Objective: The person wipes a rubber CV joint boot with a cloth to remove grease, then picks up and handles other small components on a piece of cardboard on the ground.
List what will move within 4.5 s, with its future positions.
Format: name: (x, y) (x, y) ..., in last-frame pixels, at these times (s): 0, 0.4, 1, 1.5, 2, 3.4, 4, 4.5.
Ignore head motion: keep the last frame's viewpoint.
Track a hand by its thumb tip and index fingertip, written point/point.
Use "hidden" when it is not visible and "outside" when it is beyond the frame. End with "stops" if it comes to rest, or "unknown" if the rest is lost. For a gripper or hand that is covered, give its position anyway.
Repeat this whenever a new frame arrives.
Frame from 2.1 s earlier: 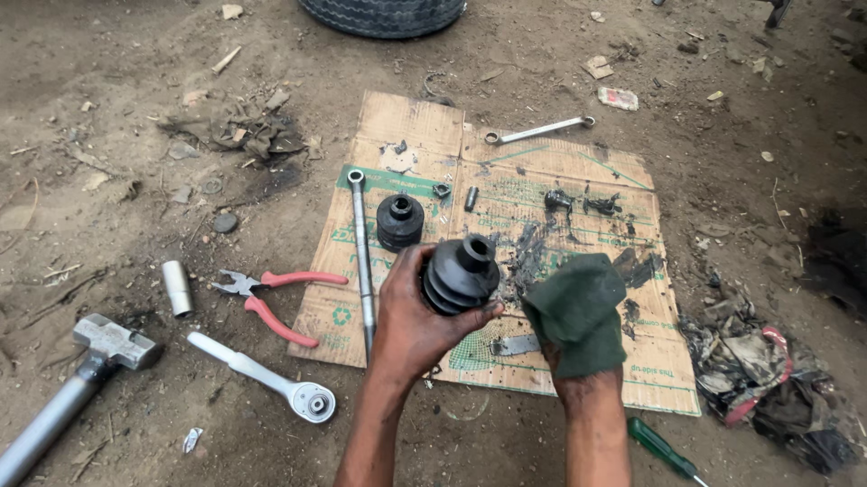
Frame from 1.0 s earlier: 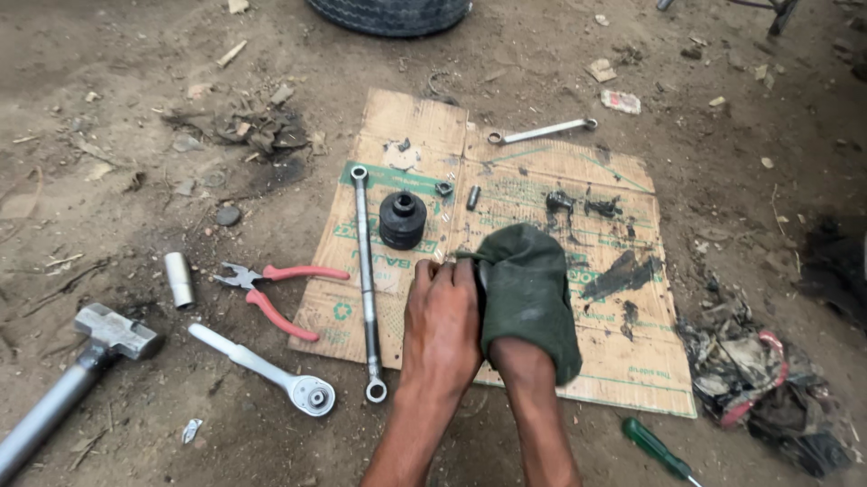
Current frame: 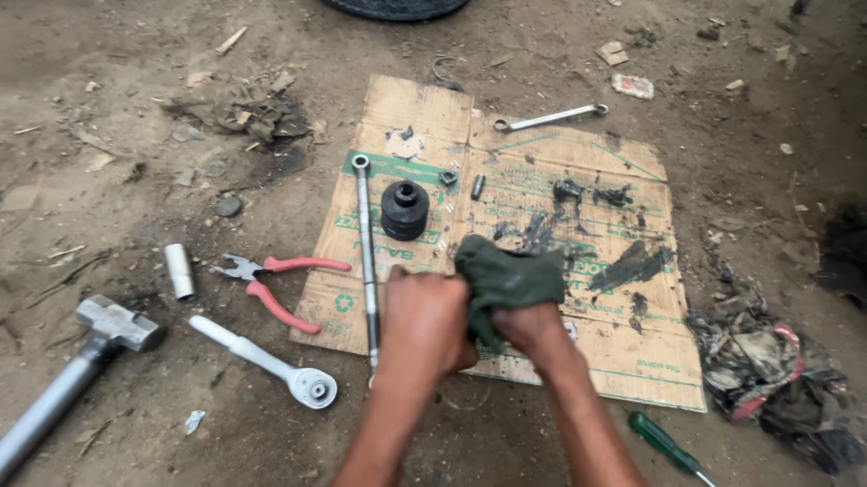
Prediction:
black ribbed rubber CV boot: hidden (417, 290) (465, 277) (454, 277) (440, 284) (503, 262) (455, 255) (439, 286)
dark green cloth: (508, 280) (471, 271) (549, 303) (499, 276) (496, 296) outside (715, 353) (694, 348)
left hand: (448, 343)/(446, 322) (415, 303)/(420, 263) (470, 291)/(451, 240) (470, 295)/(452, 252) (425, 301)/(433, 255) (537, 287)/(498, 250) (495, 278)/(439, 244) (462, 297)/(451, 273)
right hand: (479, 286)/(465, 276) (434, 260)/(434, 257) (533, 284)/(527, 271) (464, 259)/(456, 242) (464, 275)/(459, 255) outside (787, 319)/(780, 311) (802, 294)/(794, 291)

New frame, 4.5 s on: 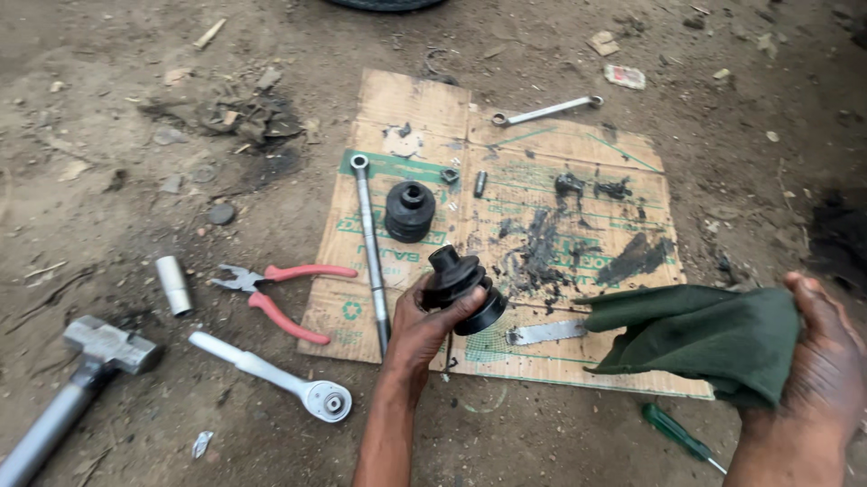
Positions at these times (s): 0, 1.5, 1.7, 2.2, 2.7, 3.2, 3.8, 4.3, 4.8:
black ribbed rubber CV boot: (462, 289) (401, 151) (389, 144) (399, 190) (420, 195) (409, 205) stops
black ribbed rubber CV boot: (409, 211) (409, 211) (409, 211) (409, 211) (409, 211) (409, 211) (409, 211) (409, 211) (436, 257)
dark green cloth: (704, 338) (720, 364) (719, 359) (725, 358) (716, 324) (711, 265) (722, 289) (637, 342) (779, 358)
left hand: (481, 298)/(464, 273) (417, 174)/(390, 126) (417, 168)/(374, 126) (423, 212)/(385, 166) (434, 211)/(391, 157) (706, 342)/(679, 270) (718, 274)/(694, 273) (472, 295)/(398, 251) (462, 278)/(417, 242)
right hand: (807, 283)/(799, 280) (807, 325)/(811, 327) (810, 326)/(815, 327) (820, 327)/(816, 323) (791, 311)/(802, 281) (814, 270)/(819, 224) (736, 252)/(733, 239) (600, 266)/(599, 255) (736, 316)/(740, 305)

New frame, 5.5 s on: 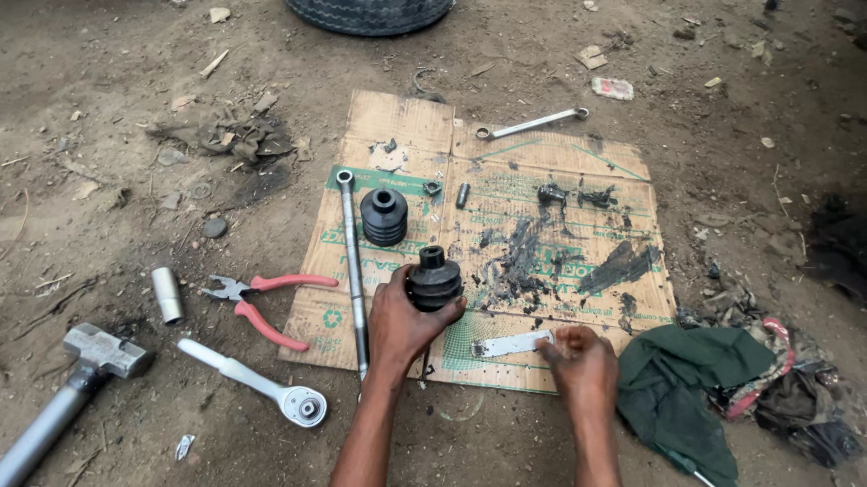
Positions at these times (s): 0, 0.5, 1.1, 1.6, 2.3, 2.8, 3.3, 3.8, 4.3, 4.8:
black ribbed rubber CV boot: (433, 280) (442, 283) (429, 281) (426, 284) (422, 294) (425, 294) (425, 283) (420, 283) (424, 287) (416, 274)
flat silver metal blade: (513, 344) (505, 354) (487, 303) (441, 316) hidden hidden (437, 315) hidden hidden hidden
left hand: (463, 308)/(418, 272) (462, 311)/(419, 266) (449, 304)/(408, 264) (435, 294)/(404, 265) (435, 298)/(400, 272) (448, 303)/(419, 270) (442, 308)/(424, 264) (441, 304)/(424, 268) (432, 317)/(428, 257) (425, 286)/(408, 251)
right hand: (538, 347)/(560, 340) (510, 362)/(527, 336) (494, 321)/(497, 309) (439, 326)/(451, 308) (441, 317)/(449, 305) (447, 307)/(455, 292) (440, 317)/(448, 299) (441, 298)/(450, 284) (442, 313)/(449, 296) (428, 313)/(436, 297)

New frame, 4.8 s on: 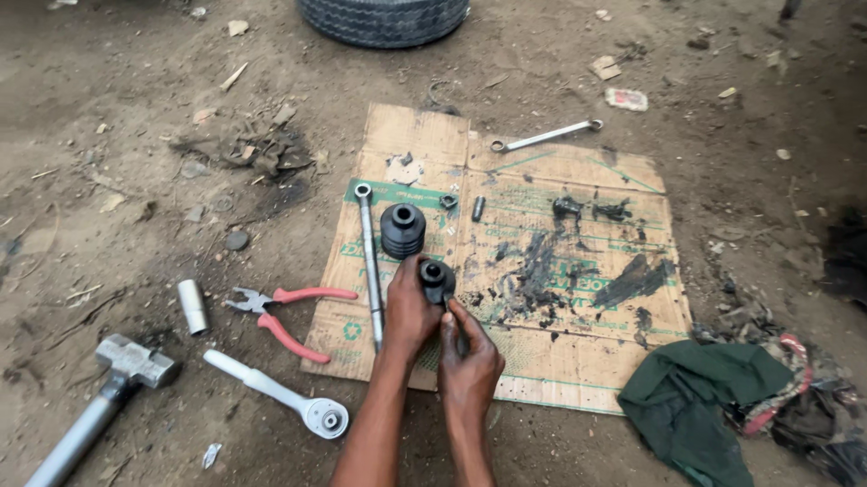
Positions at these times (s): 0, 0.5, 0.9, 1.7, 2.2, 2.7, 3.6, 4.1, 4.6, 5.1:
flat silver metal blade: hidden (450, 318) (451, 321) (463, 312) (458, 312) (456, 303) (464, 303) (468, 300) hidden hidden
left hand: (443, 293)/(427, 258) (444, 287)/(424, 256) (448, 293)/(426, 257) (451, 292)/(434, 250) (452, 295)/(439, 253) (448, 291)/(436, 260) (456, 290)/(431, 254) (456, 295)/(444, 264) (450, 322)/(432, 248) (455, 297)/(427, 262)
right hand: (448, 321)/(455, 305) (445, 305)/(453, 290) (444, 310)/(454, 294) (456, 306)/(462, 290) (453, 313)/(456, 305) (448, 294)/(453, 286) (454, 294)/(458, 286) (457, 288)/(460, 277) (452, 309)/(451, 303) (448, 296)/(451, 293)

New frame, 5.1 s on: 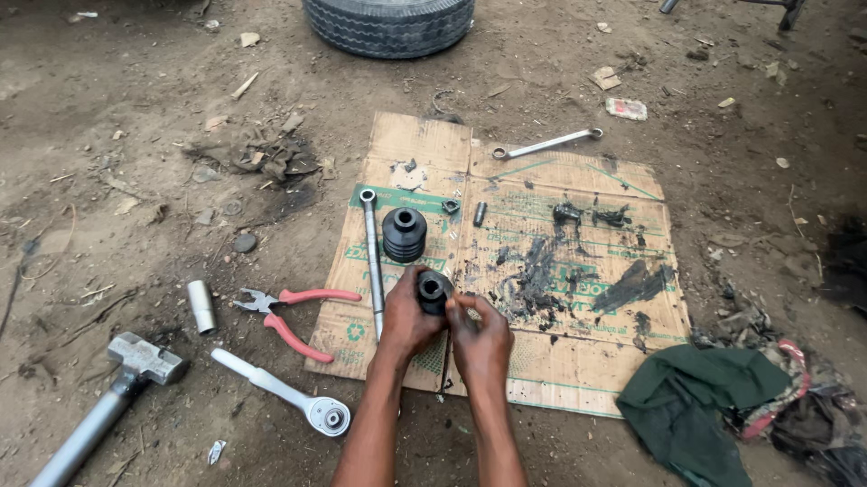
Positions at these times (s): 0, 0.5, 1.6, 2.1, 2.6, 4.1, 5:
black ribbed rubber CV boot: (433, 292) (434, 296) (434, 298) (432, 280) (445, 305) (438, 295) (437, 295)
flat silver metal blade: hidden hidden hidden (476, 290) (470, 322) (478, 314) (469, 312)
left hand: (458, 307)/(431, 272) (454, 321)/(437, 284) (451, 328)/(434, 281) (437, 277)/(437, 254) (443, 278)/(459, 276) (458, 293)/(448, 272) (461, 296)/(436, 269)
right hand: (451, 305)/(455, 303) (452, 301)/(454, 300) (478, 287)/(485, 277) (484, 304)/(479, 283) (481, 337)/(483, 325) (481, 323)/(477, 315) (470, 305)/(465, 315)

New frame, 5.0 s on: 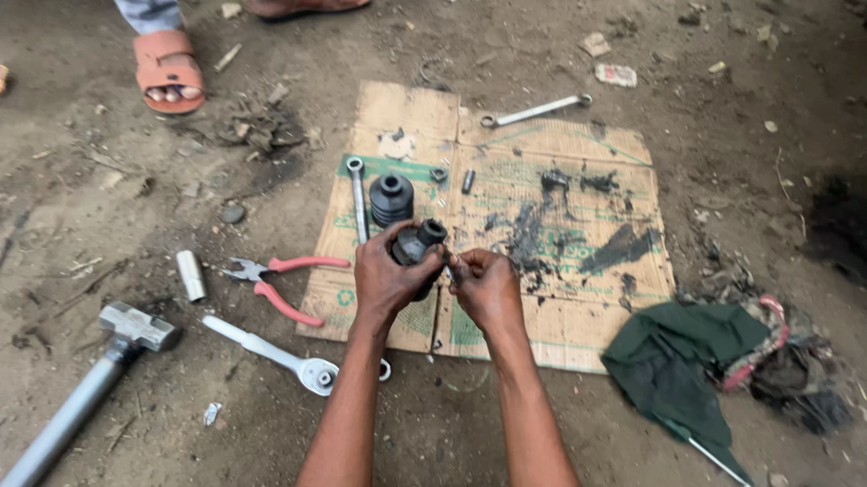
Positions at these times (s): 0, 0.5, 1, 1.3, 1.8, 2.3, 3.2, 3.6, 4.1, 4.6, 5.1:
black ribbed rubber CV boot: (419, 252) (433, 264) (455, 271) (456, 277) (439, 259) (449, 271) (444, 264) (446, 274) (450, 270) (453, 260) (438, 263)
flat silver metal blade: (451, 269) (468, 279) (484, 286) (480, 296) (452, 286) (468, 285) hidden hidden hidden hidden hidden
left hand: (442, 251)/(417, 227) (452, 277)/(422, 239) (479, 295)/(471, 239) (476, 253)/(464, 243) (458, 252)/(443, 235) (462, 262)/(450, 243) (458, 262)/(437, 236) (459, 307)/(438, 259) (458, 307)/(442, 254) (449, 292)/(437, 245) (449, 298)/(423, 245)
right hand: (452, 262)/(448, 272) (469, 262)/(471, 267) (484, 286)/(488, 282) (483, 291)/(487, 292) (463, 285)/(465, 286) (477, 287)/(473, 281) (470, 282)/(468, 283) (473, 285)/(471, 288) (473, 283)/(472, 283) (467, 289)/(463, 287) (473, 276)/(471, 274)

